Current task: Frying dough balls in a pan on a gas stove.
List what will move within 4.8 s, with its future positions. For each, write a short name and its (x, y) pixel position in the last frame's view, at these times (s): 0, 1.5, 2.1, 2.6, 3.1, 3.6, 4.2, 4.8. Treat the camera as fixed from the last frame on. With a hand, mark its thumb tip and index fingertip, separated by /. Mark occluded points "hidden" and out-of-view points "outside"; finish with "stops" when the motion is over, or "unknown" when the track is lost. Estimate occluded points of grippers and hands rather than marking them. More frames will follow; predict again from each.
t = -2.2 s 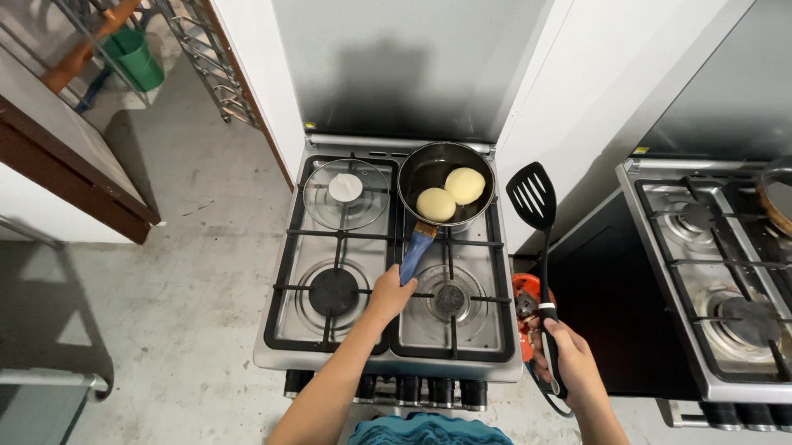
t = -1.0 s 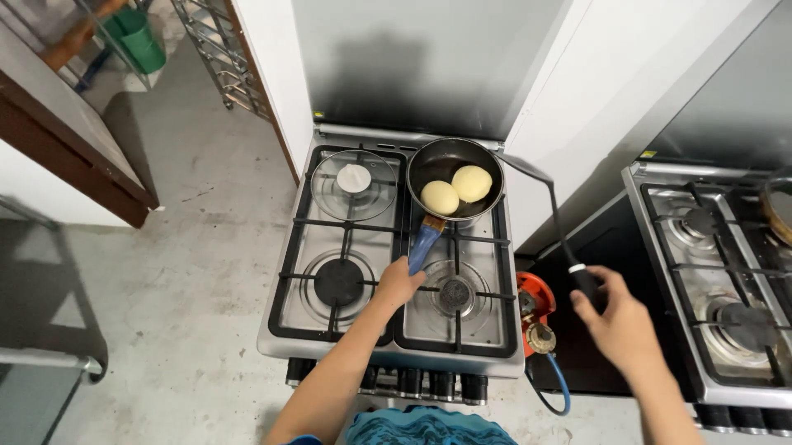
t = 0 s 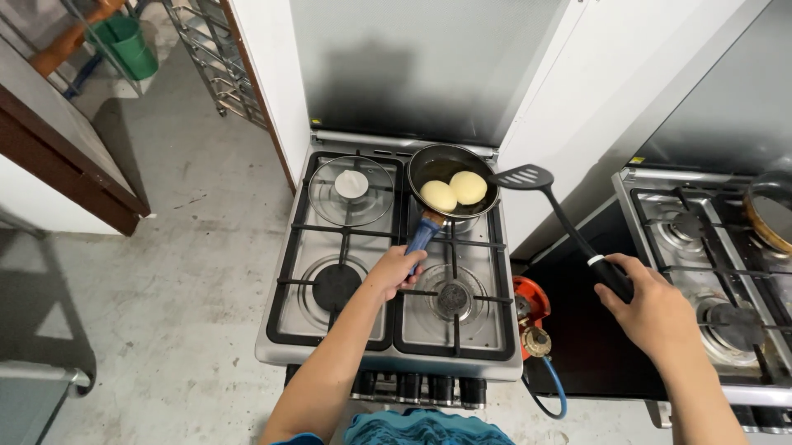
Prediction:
black slotted spatula: (568, 226) (516, 209) (562, 203) (579, 248) stops
small frying pan with blue handle: (453, 185) (457, 181) (465, 174) (465, 174) (465, 174) (465, 174) (453, 165) (458, 164)
round dough ball: (438, 195) (438, 182) (445, 173) (445, 173) (445, 173) (445, 173) (432, 167) (437, 167)
round dough ball: (468, 188) (474, 181) (480, 167) (480, 167) (480, 167) (480, 167) (470, 159) (475, 159)
left hand: (424, 255)/(419, 261) (416, 272)/(401, 267) (407, 281)/(390, 267) (400, 283)/(385, 271) (398, 284)/(383, 270) (405, 268)/(387, 248) (403, 262)/(390, 250) (407, 264)/(395, 254)
right hand: (599, 288)/(613, 256) (543, 238)/(550, 224) (594, 251)/(605, 229) (603, 299)/(592, 289) (596, 305)/(586, 295) (590, 301)/(582, 290) (596, 307)/(590, 296) (590, 304)/(584, 292)

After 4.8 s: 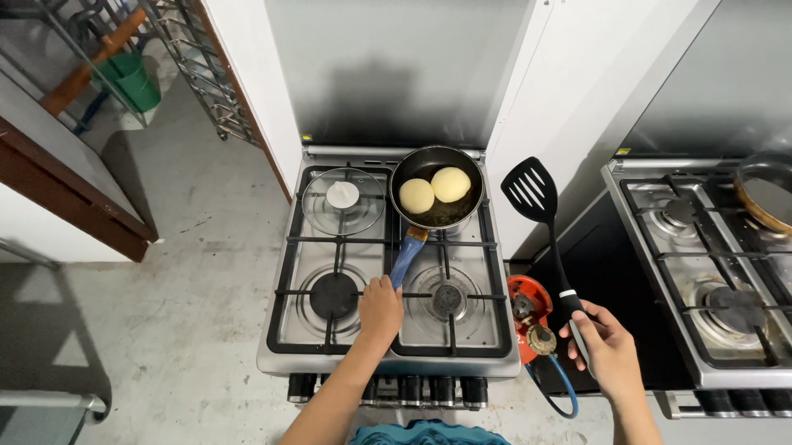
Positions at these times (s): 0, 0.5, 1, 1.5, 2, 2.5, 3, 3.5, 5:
black slotted spatula: (558, 261) (554, 262) (534, 254) (505, 240) (467, 234) (476, 216) (476, 233) (490, 234) (459, 242)
round dough ball: (416, 195) (415, 197) (418, 207) (430, 205) (417, 197) (419, 184) (414, 196) (402, 191) (402, 191)
round dough ball: (450, 184) (448, 187) (448, 195) (461, 195) (451, 193) (448, 200) (444, 195) (428, 186) (428, 186)
left hand: (400, 291)/(387, 283) (402, 286)/(389, 278) (424, 295)/(406, 288) (413, 316)/(397, 312) (413, 317)/(397, 311) (413, 318)/(398, 312) (414, 316)/(399, 310) (413, 316)/(398, 306) (404, 318)/(389, 310)
right hand: (579, 314)/(573, 302) (575, 316)/(570, 304) (564, 308)/(566, 292) (540, 283)/(544, 259) (496, 273)/(500, 254) (500, 258)/(511, 239) (507, 274)/(513, 256) (518, 273)/(522, 252) (487, 283)/(490, 260)

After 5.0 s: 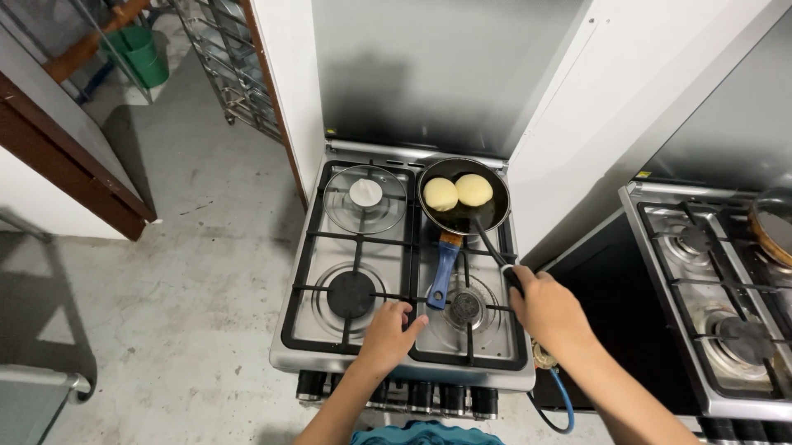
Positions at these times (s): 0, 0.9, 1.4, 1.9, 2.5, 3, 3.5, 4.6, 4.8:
black slotted spatula: (490, 247) (509, 175) (505, 164) (521, 154) (535, 194) (532, 184) (527, 207) (518, 192) (515, 185)
round dough ball: (439, 194) (439, 194) (453, 184) (455, 194) (462, 195) (462, 195) (462, 195) (454, 163) (455, 164)
round dough ball: (473, 189) (473, 189) (484, 178) (486, 182) (493, 183) (487, 175) stops
left hand: (424, 319)/(408, 309) (420, 310)/(404, 304) (419, 309)/(404, 306) (419, 308)/(404, 304) (418, 307)/(404, 303) (417, 307)/(402, 302) (415, 305)/(401, 300) (409, 304)/(395, 298) (408, 303)/(394, 298)
right hand: (516, 292)/(520, 268) (525, 191)/(530, 183) (520, 168)/(522, 160) (551, 157)/(550, 146) (575, 201)/(569, 188) (576, 202)/(566, 191) (568, 230)/(562, 213) (543, 235)/(548, 214) (538, 221)/(542, 200)

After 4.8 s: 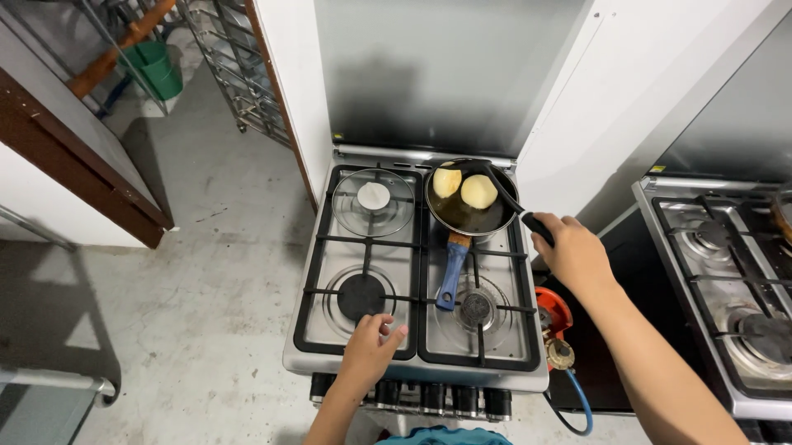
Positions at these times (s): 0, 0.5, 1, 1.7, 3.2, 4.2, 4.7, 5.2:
black slotted spatula: (510, 200) (523, 187) (508, 193) (537, 202) (543, 195) (554, 215) (562, 206) (556, 227)
round dough ball: (447, 180) (450, 184) (457, 192) (585, 182) stops
round dough ball: (479, 192) (479, 192) (479, 192) (477, 188) (480, 172) (487, 172) (511, 183) (495, 176)
left hand: (405, 329)/(391, 322) (404, 329)/(389, 323) (404, 328)/(390, 321) (408, 325)/(394, 319) (460, 310)/(432, 292) (448, 304)/(423, 289) (444, 310)/(420, 295) (436, 308)/(413, 294)
right hand: (536, 237)/(539, 215) (546, 221)/(548, 201) (543, 221)/(539, 201) (588, 244)/(582, 219) (580, 239)/(579, 217) (585, 256)/(586, 235) (593, 248)/(593, 226) (589, 269)/(590, 247)

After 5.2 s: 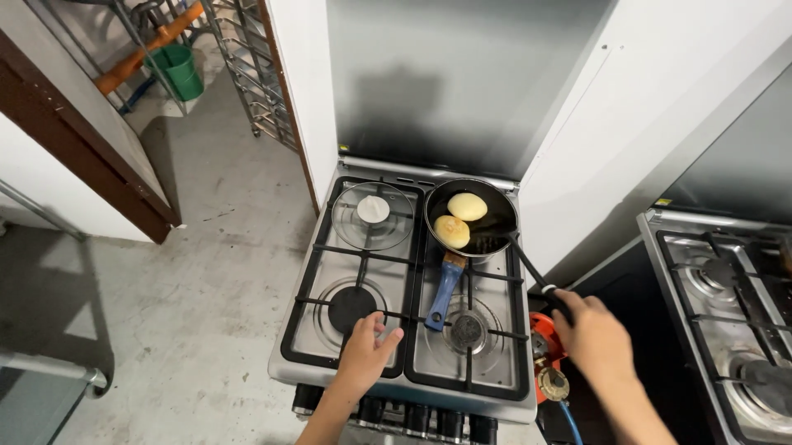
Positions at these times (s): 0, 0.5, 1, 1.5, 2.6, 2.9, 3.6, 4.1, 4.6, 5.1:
black slotted spatula: (528, 265) (522, 254) (525, 244) (500, 233) (558, 241) (572, 252) (562, 229) (528, 240) (557, 251) (547, 268)
round dough ball: (452, 231) (452, 231) (452, 231) (452, 231) (452, 231) (452, 231) (452, 231) (464, 209) (467, 203) (467, 203)
round dough ball: (467, 206) (465, 199) (462, 196) (469, 207) (496, 227) (496, 227) (502, 195) (490, 194) (505, 204) (505, 204)
left hand: (399, 332)/(381, 314) (397, 334)/(377, 317) (393, 334)/(374, 318) (391, 334)/(374, 318) (394, 336)/(379, 318) (393, 335)/(379, 316) (394, 336)/(381, 321) (391, 334)/(378, 315) (376, 241)/(361, 232) (399, 187)/(392, 182)
right hand: (557, 313)/(561, 290) (536, 299)/(544, 281) (544, 289)/(549, 267) (531, 277)/(526, 250) (593, 291)/(600, 268) (623, 307)/(628, 283) (595, 272)/(601, 253) (561, 280)/(564, 263) (550, 315)/(561, 302) (520, 331)/(543, 324)

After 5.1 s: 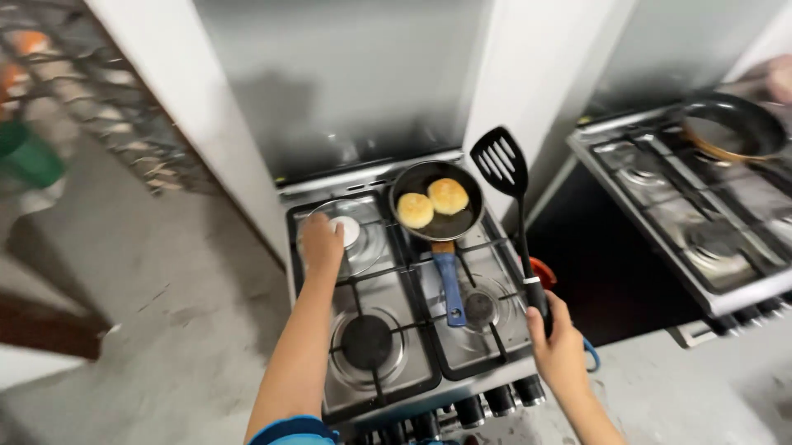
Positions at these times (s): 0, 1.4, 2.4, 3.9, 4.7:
black slotted spatula: (523, 241) outside outside hidden hidden
glass lid with white knob: (345, 237) (601, 340) outside hidden hidden
left hand: (340, 223)/(330, 221) (572, 305)/(569, 285) (780, 269)/(782, 259) outside outside
right hand: (530, 311)/(543, 294) outside outside (288, 266)/(293, 264) outside

